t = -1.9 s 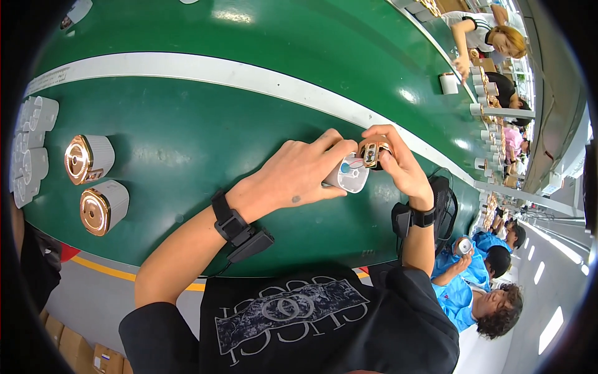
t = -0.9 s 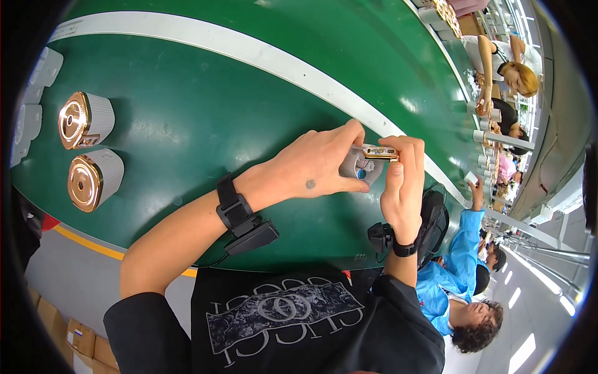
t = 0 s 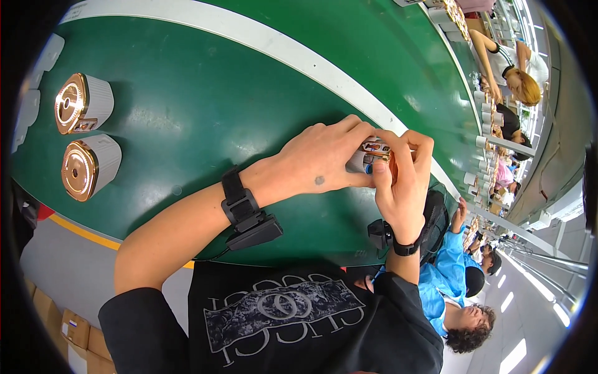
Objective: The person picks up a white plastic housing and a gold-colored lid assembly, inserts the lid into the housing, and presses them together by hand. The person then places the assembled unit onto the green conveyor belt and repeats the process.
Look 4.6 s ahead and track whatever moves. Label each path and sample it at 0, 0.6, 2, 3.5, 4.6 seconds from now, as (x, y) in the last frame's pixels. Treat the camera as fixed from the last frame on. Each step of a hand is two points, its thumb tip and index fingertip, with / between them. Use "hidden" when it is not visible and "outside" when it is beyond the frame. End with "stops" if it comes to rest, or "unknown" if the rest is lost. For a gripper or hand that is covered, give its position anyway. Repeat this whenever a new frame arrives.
white ribbed plastic housing: (362, 159) (362, 161) (362, 143) (443, 118) (443, 118)
gold lid assembly: (383, 155) (375, 163) (413, 172) (456, 121) (456, 121)
white ribbed plastic housing: hidden hidden outside outside (432, 131)
gold lid assembly: hidden hidden outside outside (470, 142)
left hand: (367, 177)/(367, 137) (357, 170)/(366, 140) (399, 199)/(416, 146) (391, 138)/(407, 97) (396, 173)/(404, 116)
right hand: (371, 160)/(380, 133) (353, 168)/(374, 114) (451, 116)/(431, 83) (392, 8)/outside (430, 156)/(440, 122)

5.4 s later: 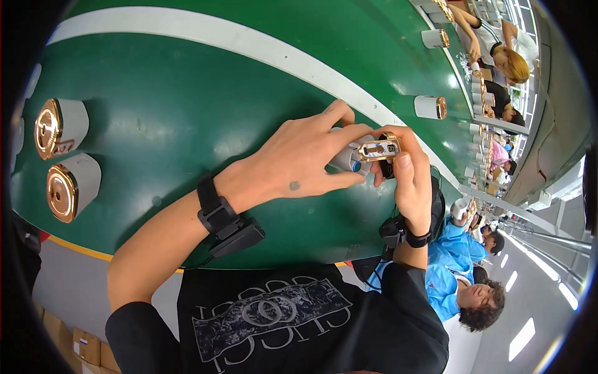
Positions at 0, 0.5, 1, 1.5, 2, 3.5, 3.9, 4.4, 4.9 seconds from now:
white ribbed plastic housing: (351, 157) (332, 161) (337, 161) (339, 164) (343, 166) (339, 169) (337, 169) (341, 180) (344, 187)
gold lid assembly: (383, 151) (327, 170) (351, 163) (353, 162) (346, 163) (321, 170) (324, 167) (336, 184) hidden
left hand: (353, 174)/(367, 133) (352, 166)/(351, 152) (352, 161)/(345, 138) (350, 175)/(345, 145) (352, 188)/(350, 143) (350, 188)/(354, 148) (337, 190)/(360, 151) (323, 187)/(347, 164) (334, 101)/(341, 99)
right hand: (395, 149)/(373, 134) (357, 191)/(366, 143) (378, 175)/(386, 139) (377, 169)/(384, 150) (371, 172)/(385, 149) (350, 178)/(370, 138) (346, 176)/(365, 135) (352, 206)/(371, 147) (337, 136)/(359, 76)

